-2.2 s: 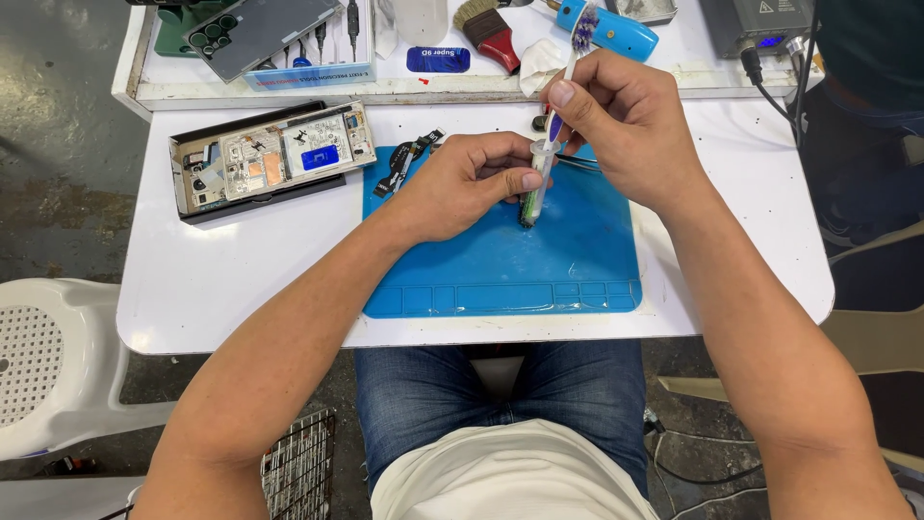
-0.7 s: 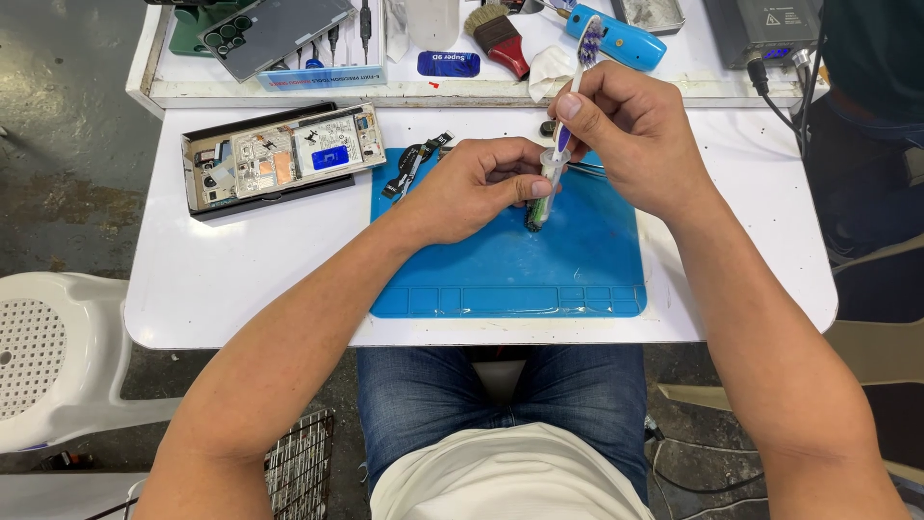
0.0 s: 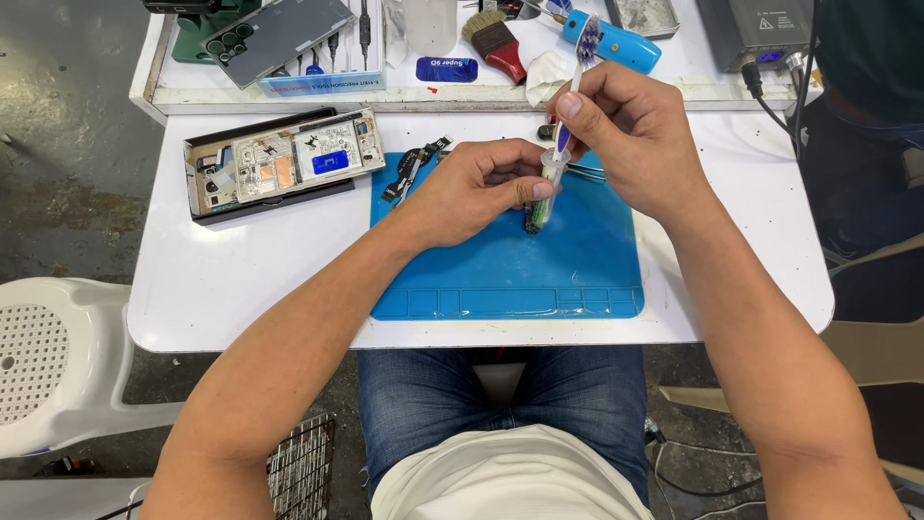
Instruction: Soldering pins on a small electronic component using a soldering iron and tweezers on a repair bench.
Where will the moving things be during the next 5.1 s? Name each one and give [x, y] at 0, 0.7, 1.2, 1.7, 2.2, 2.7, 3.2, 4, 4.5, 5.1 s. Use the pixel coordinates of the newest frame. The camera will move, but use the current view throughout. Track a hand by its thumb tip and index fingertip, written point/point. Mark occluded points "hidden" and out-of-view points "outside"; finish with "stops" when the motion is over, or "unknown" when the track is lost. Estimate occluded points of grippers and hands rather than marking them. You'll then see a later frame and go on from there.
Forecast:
clear syringe with green label: [546, 189] [546, 174] [544, 177] [545, 179] [546, 179] [545, 178] [544, 175] [544, 173] stops
white and purple toothbrush: [572, 94] [582, 82] [576, 87] [574, 89] [572, 91] [573, 89] [579, 83] [579, 84] [584, 81] [586, 77]
left hand: [551, 185]/[552, 186] [551, 169]/[565, 147] [550, 173]/[562, 158] [548, 176]/[560, 160] [549, 178]/[560, 160] [550, 177]/[560, 157] [547, 171]/[557, 158] [548, 172]/[557, 159] [546, 170]/[558, 156] [546, 163]/[561, 138]
right hand: [562, 101]/[558, 113] [574, 83]/[571, 96] [567, 91]/[563, 104] [564, 95]/[558, 108] [561, 96]/[558, 115] [565, 93]/[563, 112] [570, 90]/[568, 108] [570, 92]/[564, 111] [575, 88]/[571, 107] [577, 83]/[569, 97]

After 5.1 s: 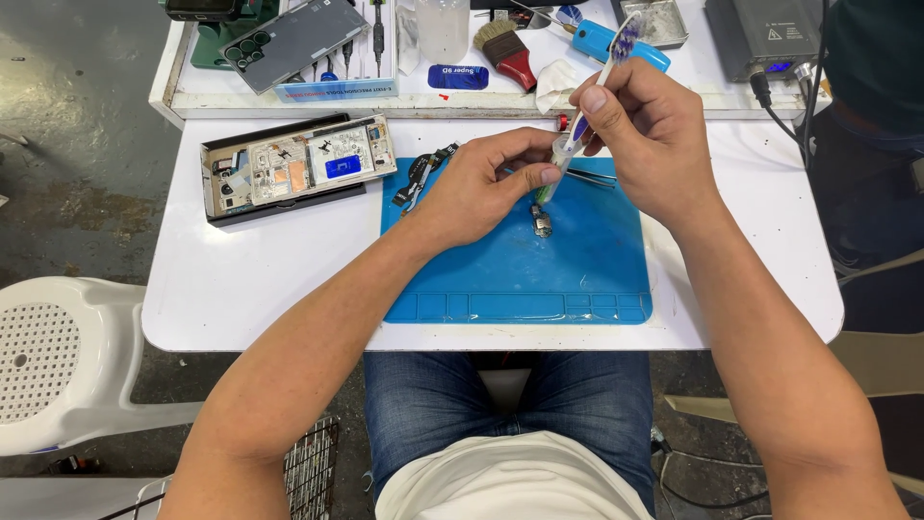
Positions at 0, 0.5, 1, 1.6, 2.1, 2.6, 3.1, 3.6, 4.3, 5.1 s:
clear syringe with green label: [553, 173] [553, 176] [555, 175] [560, 165] [536, 101] [589, 62] [580, 60] stops
white and purple toothbrush: [598, 87] [594, 90] [598, 91] [637, 76] [695, 121] [710, 153] [672, 161] stops
metal tweezers: [579, 175] [579, 175] [579, 175] [579, 175] [579, 175] [579, 175] [579, 175] [579, 175] [579, 176] [512, 227]
grey-blue soldering iron: hidden hidden hidden hidden hidden hidden hidden hidden [851, 107] [759, 175]
left hand: [557, 170]/[571, 146] [557, 174]/[570, 152] [558, 172]/[571, 154] [561, 166]/[573, 137] [536, 115]/[529, 64] [587, 56]/[598, 35] [540, 192]/[541, 184] [550, 223]/[537, 204] [566, 196]/[559, 175] [505, 233]/[518, 216]
right hand: [588, 93]/[580, 106] [584, 95]/[580, 114] [584, 96]/[580, 116] [624, 73]/[614, 87] [641, 133]/[634, 129] [633, 150]/[637, 146] [662, 122]/[661, 110] outside [851, 52]/[855, 42] [698, 135]/[716, 139]

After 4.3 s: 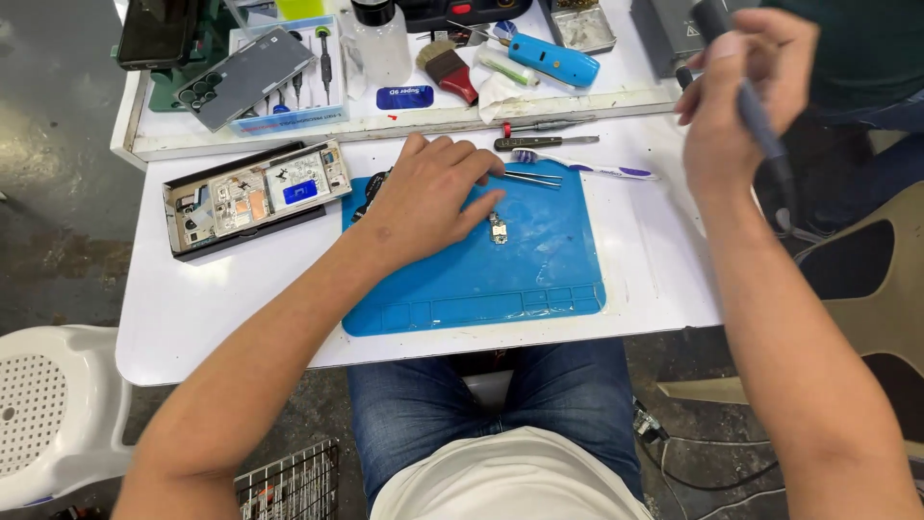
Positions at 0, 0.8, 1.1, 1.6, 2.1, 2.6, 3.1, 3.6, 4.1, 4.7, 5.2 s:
metal tweezers: [517, 176] [455, 231] [463, 228] stops
grey-blue soldering iron: [744, 90] [673, 160] [629, 203] [624, 204] [623, 206] [619, 202] [613, 197] stops
left hand: [505, 197]/[499, 178] [449, 237]/[461, 220] [437, 238]/[467, 226] stops
right hand: [733, 40]/[737, 30] [614, 128]/[632, 130] [565, 192]/[568, 190] [560, 194]/[563, 189] [559, 196]/[558, 191] [553, 199]/[557, 194] [550, 198]/[554, 198] [549, 195]/[554, 197] [553, 190]/[558, 195] [551, 196]/[556, 203] [550, 199]/[554, 204]

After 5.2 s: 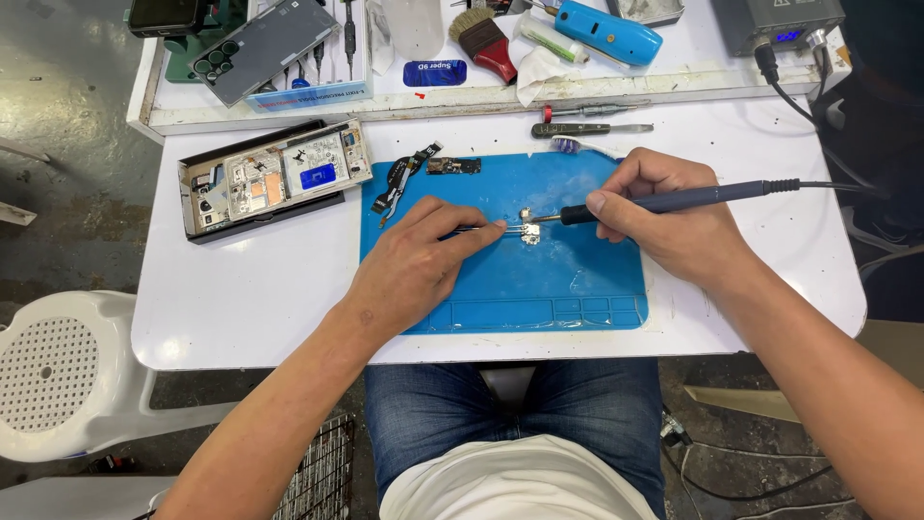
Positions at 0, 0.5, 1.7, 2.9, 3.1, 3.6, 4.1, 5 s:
right hand: [591, 200]/[595, 206] [594, 197]/[599, 205] [597, 190]/[604, 201] [590, 195]/[597, 200] [591, 194]/[597, 199] [590, 195]/[598, 200] [603, 185]/[604, 189] [590, 200]/[594, 196]

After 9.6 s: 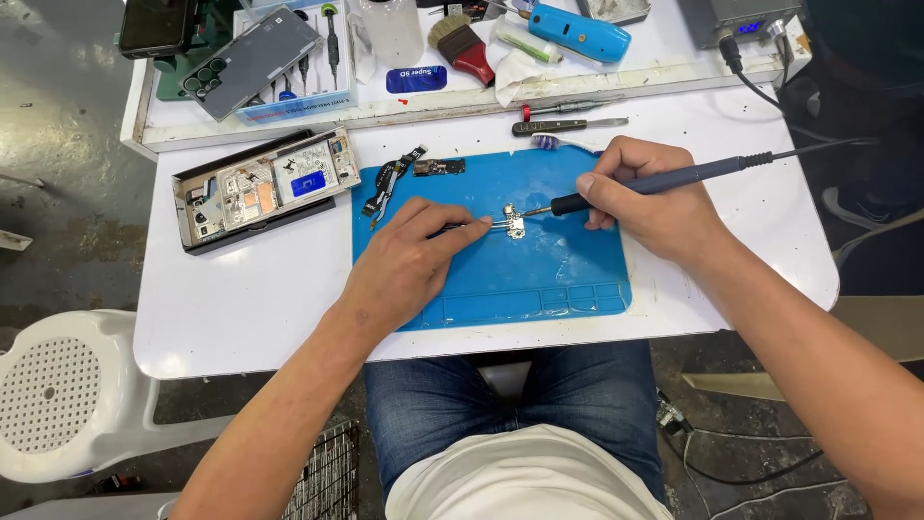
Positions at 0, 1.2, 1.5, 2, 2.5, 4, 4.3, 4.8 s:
metal tweezers: [476, 227] [472, 231] [472, 230] [474, 231] [479, 251] [489, 258] stops
grey-blue soldering iron: [647, 185] [648, 201] [643, 201] [666, 188] [655, 262] [643, 252] stops
left hand: [451, 239]/[486, 230] [452, 243]/[484, 234] [451, 243]/[484, 234] [466, 234]/[481, 235] [486, 262]/[497, 243] [499, 273]/[505, 252] stops
right hand: [580, 181]/[585, 194] [569, 204]/[583, 213] [566, 207]/[578, 214] [590, 180]/[601, 182] [572, 229]/[596, 229] [568, 228]/[587, 243] stops

